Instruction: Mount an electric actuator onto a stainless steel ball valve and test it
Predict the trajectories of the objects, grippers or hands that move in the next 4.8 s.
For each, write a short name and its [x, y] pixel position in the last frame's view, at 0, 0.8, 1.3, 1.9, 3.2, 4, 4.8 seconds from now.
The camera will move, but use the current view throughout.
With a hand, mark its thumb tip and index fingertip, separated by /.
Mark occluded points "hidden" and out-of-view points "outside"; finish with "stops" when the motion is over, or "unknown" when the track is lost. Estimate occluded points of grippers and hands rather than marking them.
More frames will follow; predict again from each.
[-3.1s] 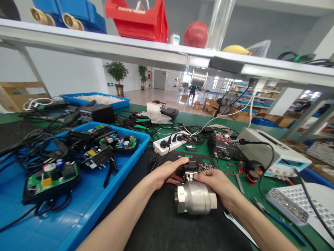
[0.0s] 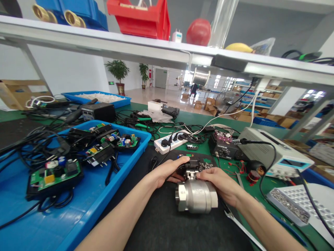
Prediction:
right hand: [194, 175]/[197, 181] [194, 175]/[197, 182] [193, 174]/[198, 181] [195, 175]/[198, 182] [197, 174]/[200, 176] [200, 174]/[200, 181] [221, 170]/[219, 173]

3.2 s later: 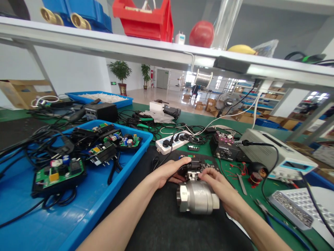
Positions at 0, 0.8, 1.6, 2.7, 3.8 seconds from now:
right hand: [199, 175]/[202, 177] [201, 175]/[202, 182] [223, 172]/[220, 174] [192, 176]/[188, 180] [192, 182]/[190, 181]

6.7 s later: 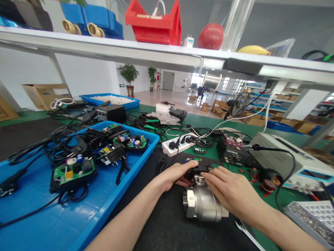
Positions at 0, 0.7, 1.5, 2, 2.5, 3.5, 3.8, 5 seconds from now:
stainless steel ball valve with actuator: [202, 197] [203, 211] [197, 211] [201, 213] [202, 216] [204, 215] stops
silver open-end wrench: [250, 238] [250, 238] [250, 238] [250, 238] [250, 238] [265, 229] [247, 202] [231, 200]
left hand: [198, 161]/[198, 173] [202, 169]/[199, 185] [193, 168]/[183, 171] [196, 176]/[196, 182] [207, 182]/[199, 180] stops
right hand: [211, 186]/[203, 178] [213, 237]/[212, 204] [207, 242]/[211, 204] [212, 241]/[214, 208] [219, 249]/[219, 210] [265, 225]/[259, 226] [245, 199]/[237, 198] [224, 199]/[222, 201]

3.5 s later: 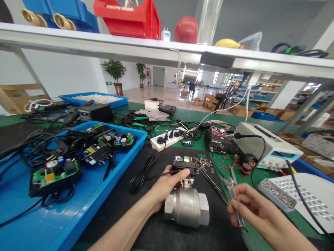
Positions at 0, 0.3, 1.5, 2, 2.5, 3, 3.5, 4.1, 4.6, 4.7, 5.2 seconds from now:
silver open-end wrench: [235, 203] [221, 183] [210, 183] [202, 184] [201, 185] [202, 187] [199, 186] [199, 188] [219, 191] [217, 190] [180, 171]
left hand: [188, 170]/[184, 168] [188, 171]/[184, 168] [188, 171]/[184, 169] [188, 171]/[184, 168] [188, 171]/[184, 169] [185, 168]/[184, 168] [183, 165]/[183, 169] [184, 166]/[184, 169] [183, 164]/[185, 169] stops
right hand: [234, 199]/[231, 201] [217, 180]/[213, 181] [203, 184]/[203, 185] [216, 182]/[212, 191] [208, 185]/[209, 194] [206, 189]/[212, 197] [202, 189]/[211, 198] [201, 185]/[206, 199] [223, 199]/[215, 188] [219, 205]/[208, 192] [176, 175]/[183, 188]

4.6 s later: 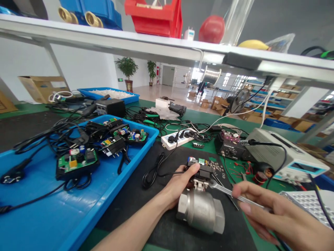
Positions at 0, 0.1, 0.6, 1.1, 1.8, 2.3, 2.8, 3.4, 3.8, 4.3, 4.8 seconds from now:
silver open-end wrench: [237, 197] [236, 196] [198, 172] [195, 177] [204, 176] [180, 179] [196, 177] [211, 180] [211, 171] [203, 167] [191, 165]
left hand: [198, 165]/[197, 170] [197, 164]/[197, 170] [196, 164]/[198, 173] [196, 163]/[198, 172] [196, 162]/[199, 173] [196, 169]/[200, 171] [197, 166]/[196, 171] [195, 160]/[198, 172] [193, 160]/[190, 174] [192, 161]/[182, 167] [187, 167]/[185, 182]
right hand: [242, 206]/[231, 193] [239, 211]/[225, 196] [194, 175]/[200, 189] [191, 180]/[193, 186] [199, 181]/[198, 188] [189, 180]/[181, 185] [200, 182]/[203, 193] [214, 183]/[213, 181] [213, 170]/[215, 167] [201, 165]/[203, 164] [191, 162]/[192, 161]

